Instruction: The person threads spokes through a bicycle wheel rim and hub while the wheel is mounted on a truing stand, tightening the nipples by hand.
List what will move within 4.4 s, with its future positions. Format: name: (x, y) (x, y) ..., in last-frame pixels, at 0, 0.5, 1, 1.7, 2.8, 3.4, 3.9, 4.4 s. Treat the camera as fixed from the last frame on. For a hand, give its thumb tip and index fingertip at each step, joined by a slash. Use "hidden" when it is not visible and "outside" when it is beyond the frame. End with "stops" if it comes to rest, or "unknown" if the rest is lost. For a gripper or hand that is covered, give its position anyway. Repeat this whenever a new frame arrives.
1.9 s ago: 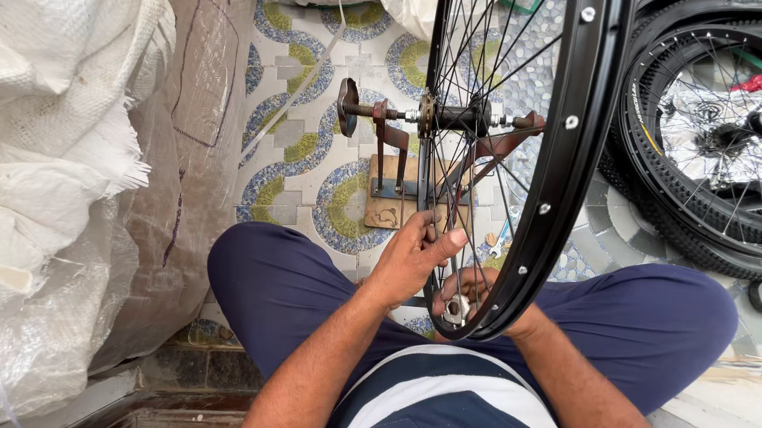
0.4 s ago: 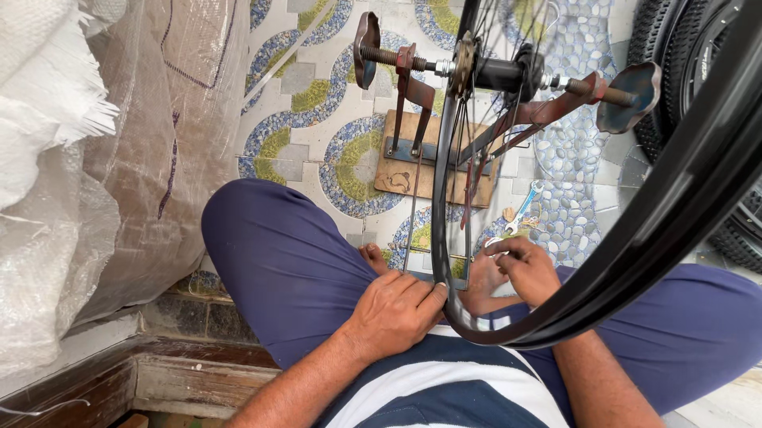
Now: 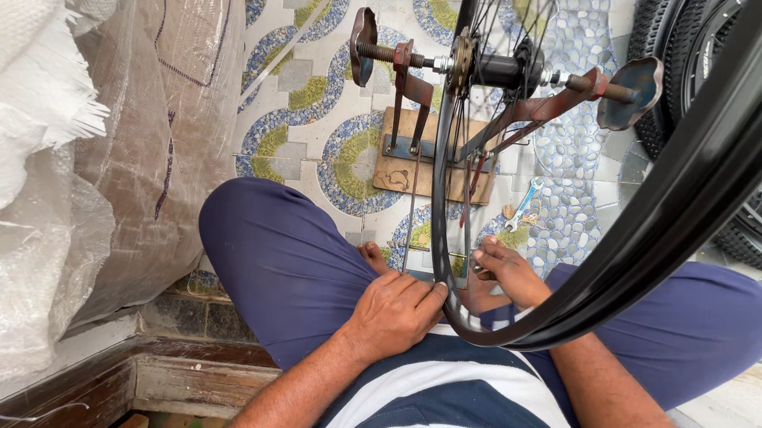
black spoked bicycle wheel: (536, 95) (532, 95) (530, 95) (534, 97) (535, 75) (534, 76) (530, 75) (527, 73)
round silver spoke wrench: (481, 256) (479, 257) (479, 258) (482, 261) (464, 240) (464, 247) (461, 260) (453, 248)
left hand: (442, 309)/(441, 287) (442, 308)/(441, 287) (444, 309)/(443, 286) (448, 320)/(445, 290) (463, 220)/(461, 197) (467, 219)/(463, 207) (468, 230)/(462, 198) (471, 229)/(470, 202)
right hand: (477, 259)/(472, 265) (479, 259)/(473, 254) (483, 256)/(474, 252) (481, 256)/(473, 258) (471, 243)/(470, 227) (465, 244)/(468, 243) (460, 252)/(465, 234) (440, 263)/(452, 237)

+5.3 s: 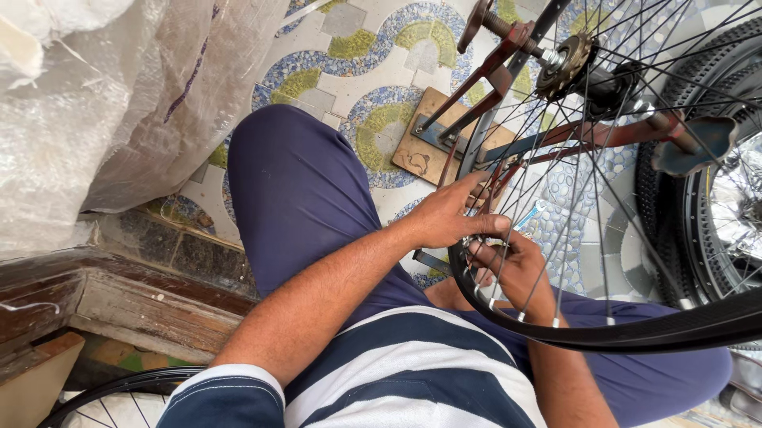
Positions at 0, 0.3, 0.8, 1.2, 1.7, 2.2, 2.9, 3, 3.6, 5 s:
black spoked bicycle wheel: (610, 105) (608, 103) (603, 105) (601, 108) (609, 105) (606, 109) (599, 108) (601, 103) (607, 99) (631, 112)
round silver spoke wrench: (474, 247) (474, 253) (471, 267) (484, 283) (482, 243) (468, 242) (484, 296) (487, 298) hidden (490, 289)
left hand: (505, 225)/(487, 174) (506, 229)/(489, 176) (511, 235)/(488, 184) (525, 242)/(496, 204) (486, 211)/(489, 200) (476, 222)/(482, 213) (483, 249)/(468, 220) (483, 255)/(469, 224) (478, 283)/(478, 265) (481, 297)/(511, 283)
right hand: (475, 246)/(477, 237) (478, 258)/(479, 242) (477, 257)/(484, 244) (482, 306)/(485, 272) (482, 252)/(476, 236) (465, 248)/(472, 239) (474, 294)/(473, 276) (478, 297)/(477, 281) (482, 322)/(495, 309) (554, 344)/(570, 321)

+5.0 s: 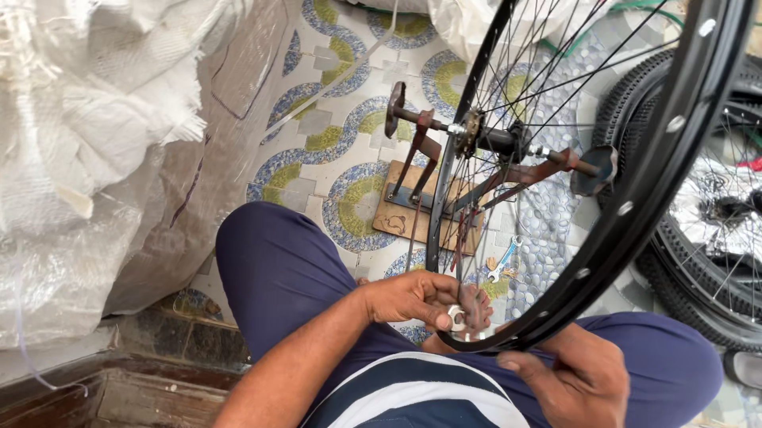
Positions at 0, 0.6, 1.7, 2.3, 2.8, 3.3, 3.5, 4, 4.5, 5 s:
black spoked bicycle wheel: (524, 155) (524, 165) (516, 164) (515, 161) (520, 151) (524, 154) (525, 151) (505, 154) (516, 154) (506, 152)
round silver spoke wrench: (455, 317) (419, 296) (481, 270) (467, 278) (453, 289) (452, 292) (452, 286) (475, 324) (471, 318) (467, 313)
left hand: (446, 325)/(474, 310) (454, 283)/(449, 281) (440, 360)/(439, 334) (451, 361)/(446, 333) (463, 268)/(450, 229) (466, 268)/(451, 230) (465, 268)/(452, 231) (483, 272)/(450, 225) (466, 271)/(450, 223) (471, 272)/(449, 230)
right hand: (517, 357)/(525, 333) (442, 308)/(437, 286) (474, 279)/(481, 258) (466, 291)/(469, 270) (458, 297)/(459, 279) (460, 297)/(455, 280) (449, 292)/(450, 284) (498, 331)/(472, 304) (436, 296)/(457, 284) (471, 327)/(462, 306)

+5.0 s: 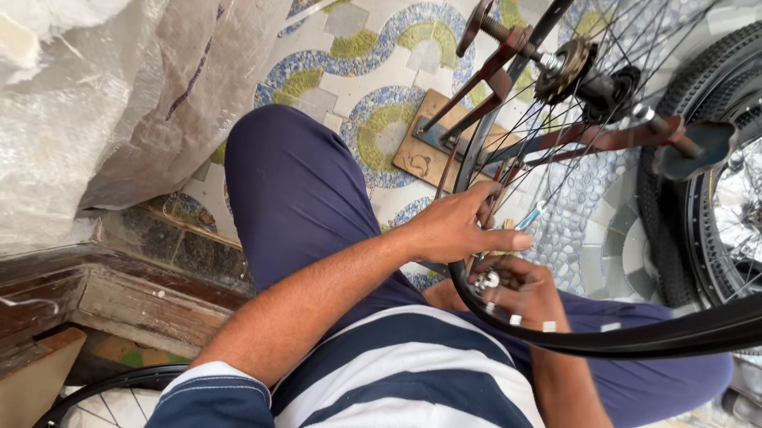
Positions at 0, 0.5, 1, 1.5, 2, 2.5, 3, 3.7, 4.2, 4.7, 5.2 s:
black spoked bicycle wheel: (607, 107) (608, 100) (612, 110) (609, 109) (608, 113) (608, 111) (611, 110) (612, 106) (622, 114) (633, 120) (599, 121)
round silver spoke wrench: (487, 281) (489, 274) (474, 245) (470, 248) (484, 280) (472, 256) (476, 247) (475, 261) (476, 237) (496, 246) (506, 256)
left hand: (524, 246)/(494, 189) (498, 220)/(491, 173) (499, 233)/(494, 189) (501, 234)/(493, 188) (518, 253)/(503, 213) (505, 243)/(498, 203) (484, 224)/(491, 216) (471, 279)/(487, 260) (470, 247)/(475, 217) (493, 333)/(502, 313) (451, 305)/(459, 284)
right hand: (489, 296)/(483, 273) (491, 280)/(493, 255) (476, 248)/(477, 234) (469, 251)/(470, 243) (507, 288)/(486, 258) (465, 263)/(465, 250) (473, 255)/(479, 239) (506, 279)/(509, 266) (477, 248)/(478, 236) (502, 247)/(507, 237) (514, 252)/(506, 246)

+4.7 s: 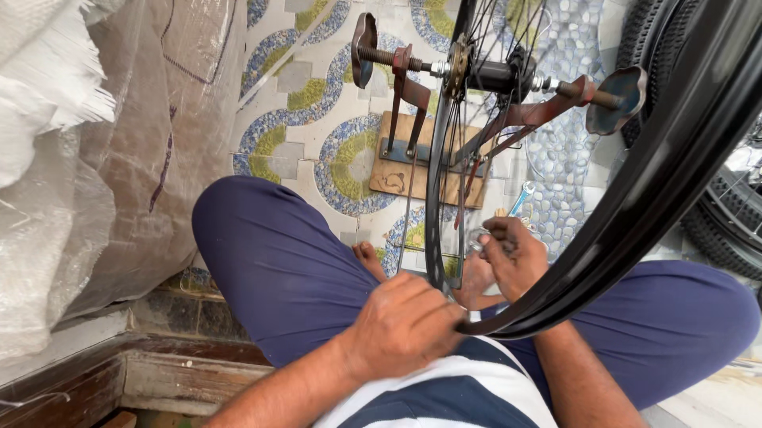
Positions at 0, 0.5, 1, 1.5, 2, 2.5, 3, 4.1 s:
black spoked bicycle wheel: (524, 97) (517, 99) (521, 101) (519, 99) (532, 88) (530, 86) (527, 90) (539, 80)
round silver spoke wrench: (479, 240) (493, 246) (489, 254) (484, 241) (468, 260) (462, 260) (461, 275) (465, 241)
left hand: (458, 333)/(458, 312) (432, 312)/(434, 289) (432, 313)/(434, 290) (440, 321)/(440, 299) (470, 246)/(463, 206) (467, 243)/(459, 193) (472, 253)/(463, 204) (473, 219)/(450, 171)
right hand: (484, 239)/(488, 228) (500, 241)/(490, 237) (490, 253)/(480, 246) (481, 251)/(476, 232) (471, 268)/(468, 250) (473, 262)/(467, 255) (465, 270)/(465, 253) (465, 242)/(465, 237)

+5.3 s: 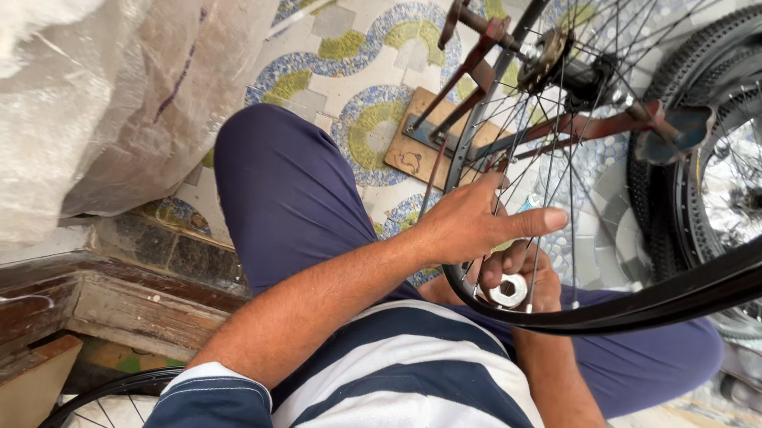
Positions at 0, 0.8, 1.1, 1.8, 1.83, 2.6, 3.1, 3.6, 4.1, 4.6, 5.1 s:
black spoked bicycle wheel: (589, 101) (586, 104) (587, 106) (588, 100) (589, 99) (591, 102) (606, 113) (588, 122) (590, 118) (591, 119) (596, 118)
round silver spoke wrench: (508, 290) (468, 237) (461, 235) (460, 238) (460, 238) (459, 241) (469, 248) (504, 242) (503, 239) (502, 240) (494, 241)
left hand: (552, 220)/(505, 204) (469, 212)/(473, 205) (466, 215)/(472, 207) (470, 242)/(459, 210) (468, 242)/(459, 210) (472, 254)/(450, 236) (519, 245)/(507, 240) (440, 304)/(449, 282) (449, 308)/(453, 285) (449, 307)/(454, 284) (461, 313)/(465, 289)
right hand: (535, 305)/(511, 269) (469, 243)/(470, 226) (455, 246)/(467, 239) (470, 287)/(467, 269) (470, 289)/(467, 273) (469, 291)/(471, 274) (469, 246)/(471, 238) (508, 247)/(511, 228) (503, 248)/(506, 228) (504, 247)/(505, 227) (494, 251)/(495, 231)

